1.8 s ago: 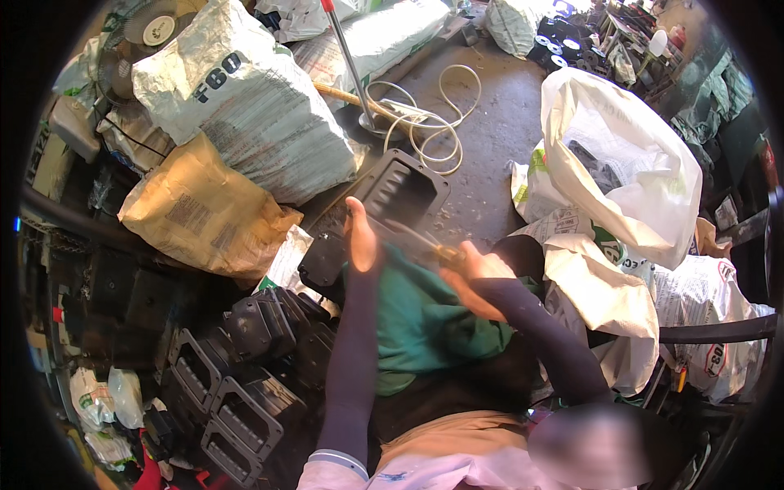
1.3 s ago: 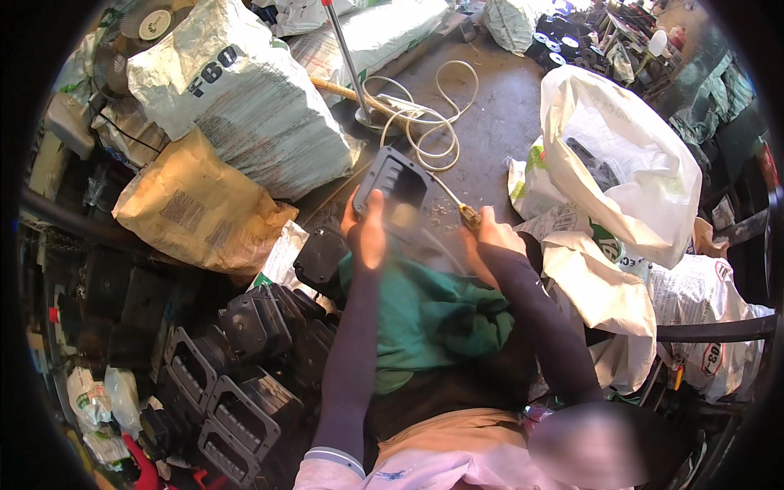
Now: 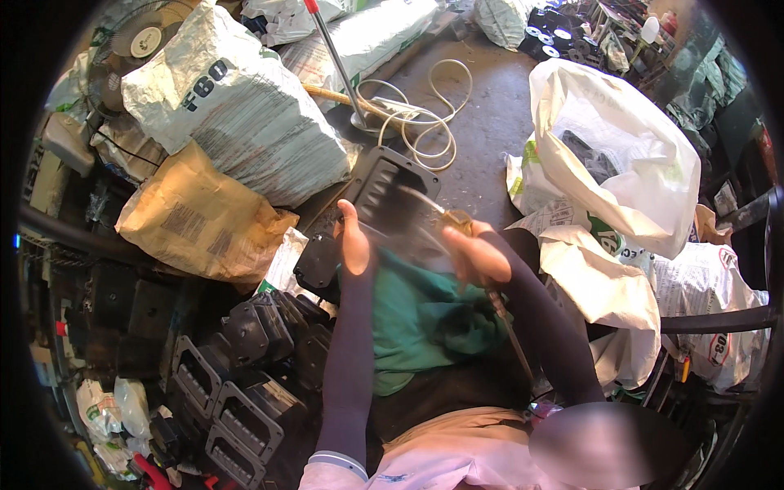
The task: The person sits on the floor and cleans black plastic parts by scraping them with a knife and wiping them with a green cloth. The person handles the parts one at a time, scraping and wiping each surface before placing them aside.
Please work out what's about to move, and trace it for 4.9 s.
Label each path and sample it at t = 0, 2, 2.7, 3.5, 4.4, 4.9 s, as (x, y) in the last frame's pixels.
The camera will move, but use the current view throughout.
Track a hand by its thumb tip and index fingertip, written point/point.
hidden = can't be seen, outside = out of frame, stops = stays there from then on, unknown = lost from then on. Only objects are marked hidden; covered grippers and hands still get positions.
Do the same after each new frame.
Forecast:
black plastic recessed handle housing: (390, 198) (390, 203) (386, 196) hidden (368, 278) (362, 266)
yellow-handled tool with long metal tip and hose: (457, 220) (507, 216) (465, 351) stops
green cloth: (429, 321) (429, 321) (429, 312) (353, 330) (380, 339) (365, 297)
left hand: (341, 198)/(363, 212) (380, 210)/(350, 192) (335, 206)/(353, 210) (317, 292)/(348, 279) (319, 276)/(350, 272) (331, 264)/(361, 241)
right hand: (447, 231)/(451, 240) (494, 234)/(503, 226) (506, 287)/(517, 282) (329, 314)/(325, 266) (415, 315)/(414, 295) (385, 298)/(388, 240)

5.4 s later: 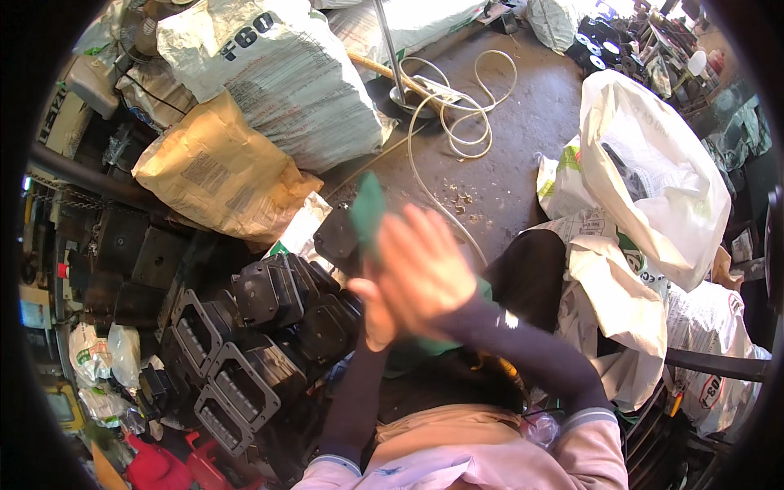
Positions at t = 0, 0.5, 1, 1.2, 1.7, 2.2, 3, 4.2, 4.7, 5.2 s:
black plastic recessed handle housing: (382, 272) (386, 303) (392, 299) (388, 294) (391, 284) (389, 252) (404, 243) (404, 236) (420, 246) (388, 259)
green cloth: (410, 288) (402, 292) (431, 281) (452, 266) (418, 318) (457, 294) (410, 294) (412, 293) (425, 265) (424, 318)
left hand: (351, 286)/(373, 239) (358, 304)/(385, 250) (352, 318)/(375, 300) (343, 299)/(368, 289) (342, 265)/(373, 263) (325, 267)/(361, 246) (341, 252)/(374, 227) (366, 250)/(389, 235) (350, 257)/(376, 244) (344, 263)/(366, 248)
right hand: (398, 287)/(390, 254) (384, 274)/(381, 253) (461, 246)/(456, 256) (487, 218)/(485, 210) (426, 263)/(414, 232) (398, 321)/(422, 279) (410, 304)/(400, 294) (438, 247)/(435, 236) (389, 315)/(383, 281) (434, 289)/(436, 275)

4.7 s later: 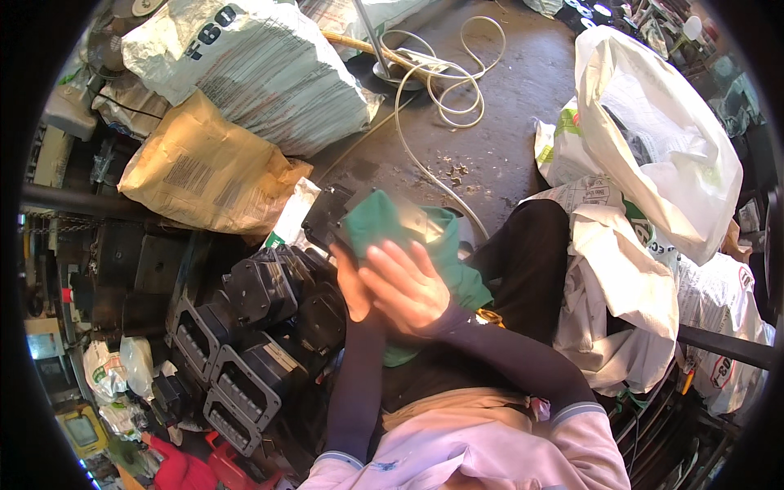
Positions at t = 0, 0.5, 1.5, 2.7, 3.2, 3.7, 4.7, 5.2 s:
black plastic recessed handle housing: (410, 227) (378, 243) (428, 326) (411, 213) (431, 208) (437, 212) (360, 154) (374, 152)
yellow-handled tool with long metal tip and hose: (489, 318) (489, 318) (489, 318) (489, 318) (489, 318) (507, 315) (533, 308) (460, 252)
green cloth: (410, 251) (415, 309) (390, 244) (387, 303) stops
left hand: (339, 244)/(365, 227) (333, 251)/(355, 232) (382, 284)/(414, 283) (368, 234)/(394, 213) (435, 234)/(432, 204) (406, 222)/(433, 203) (322, 168)/(344, 154) (337, 158)/(362, 144)
right hand: (382, 303)/(370, 269) (428, 272)/(429, 257) (398, 283)/(399, 264) (440, 269)/(440, 263) (457, 223)/(454, 226) (438, 276)/(437, 270) (531, 324)/(540, 313) (462, 267)/(473, 244)

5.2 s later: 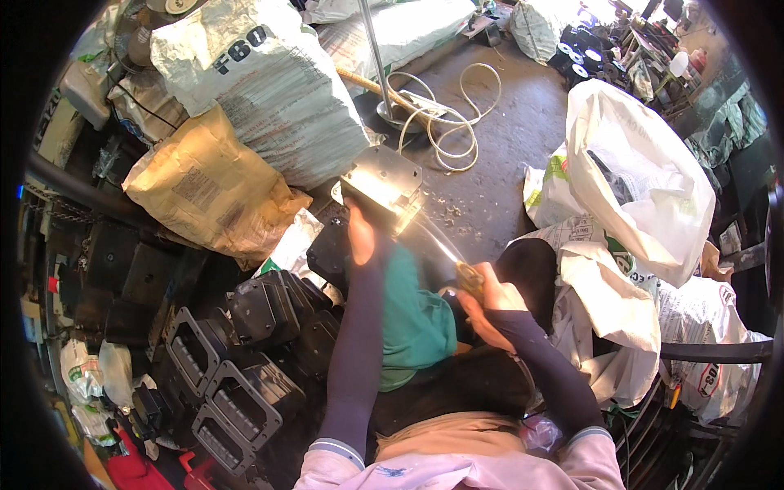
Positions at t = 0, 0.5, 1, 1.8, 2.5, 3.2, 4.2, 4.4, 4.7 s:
black plastic recessed handle housing: (382, 189) (382, 186) (414, 192) (424, 183) (429, 193) (460, 225) (413, 174) (418, 178) (418, 179)
yellow-handled tool with long metal tip and hose: (469, 278) (463, 262) (502, 251) (508, 262) (478, 259) (514, 246) (490, 242) (478, 249) (462, 256)
left hand: (349, 192)/(371, 181) (344, 197)/(376, 184) (388, 197)/(404, 197) (434, 220)/(434, 184) (436, 213)/(440, 194) (463, 267)/(482, 233) (375, 183)/(384, 180) (382, 185)/(384, 177) (361, 184)/(379, 180)
right hand: (463, 296)/(472, 276) (458, 286)/(472, 267) (491, 270)/(498, 251) (500, 286)/(511, 264) (475, 281)/(485, 262) (495, 237)/(488, 231) (479, 250)/(489, 252) (464, 257)/(474, 253) (445, 269)/(458, 262)

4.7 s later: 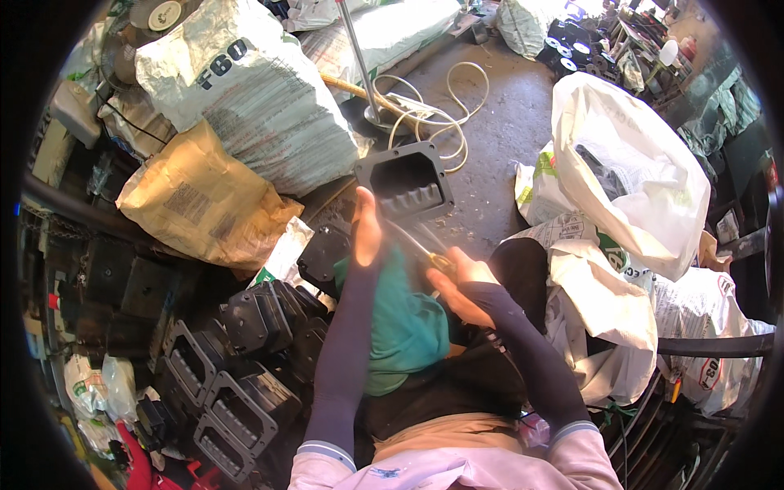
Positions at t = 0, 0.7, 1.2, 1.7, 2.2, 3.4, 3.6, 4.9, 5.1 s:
black plastic recessed handle housing: (404, 184) (394, 182) (419, 196) (406, 191) (429, 203) (415, 219) (421, 227) (411, 200) (415, 199)
yellow-handled tool with long metal tip and hose: (442, 263) (470, 243) (470, 221) (443, 215) (483, 221) (473, 242) (481, 262) (476, 240) (475, 235)
left hand: (347, 192)/(366, 186) (354, 189)/(367, 182) (392, 191)/(390, 182) (368, 184)/(399, 191) (402, 194)/(393, 185) (366, 197)/(400, 204) (371, 196)/(402, 199) (373, 188)/(377, 191) (377, 185)/(378, 189)
right hand: (431, 274)/(444, 267) (460, 253)/(475, 247) (462, 231)/(468, 227) (433, 229)/(450, 221) (473, 231)/(476, 234) (462, 245)/(464, 250) (470, 268)/(475, 274) (465, 254)/(484, 244) (466, 248)/(486, 240)

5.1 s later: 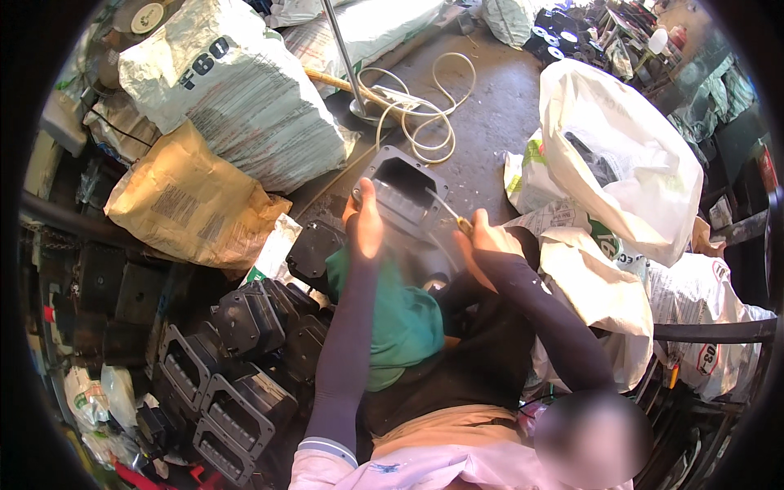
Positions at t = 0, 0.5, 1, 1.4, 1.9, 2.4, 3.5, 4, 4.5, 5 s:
black plastic recessed handle housing: (402, 191) (406, 193) (413, 214) (406, 203) (409, 204) (399, 192) (354, 344) outside (300, 473) (287, 466)
yellow-handled tool with long metal tip and hose: (464, 225) (469, 215) (471, 250) (467, 266) (465, 219) (508, 243) (455, 332) stops
left hand: (363, 178)/(364, 182) (358, 183)/(370, 184) (360, 189)/(383, 184) (355, 186)/(374, 181) (352, 187)/(383, 187) (369, 183)/(366, 181) (368, 349)/(307, 319) outside (307, 475)/(300, 483) (344, 466)/(338, 463)
right hand: (456, 238)/(476, 229) (457, 217)/(470, 217) (463, 259)/(473, 258) (459, 281)/(475, 266) (449, 227)/(466, 221) (492, 255)/(504, 249) (449, 293)/(438, 240) (460, 216)/(457, 206) (463, 228)/(462, 216) (450, 272)/(451, 262)

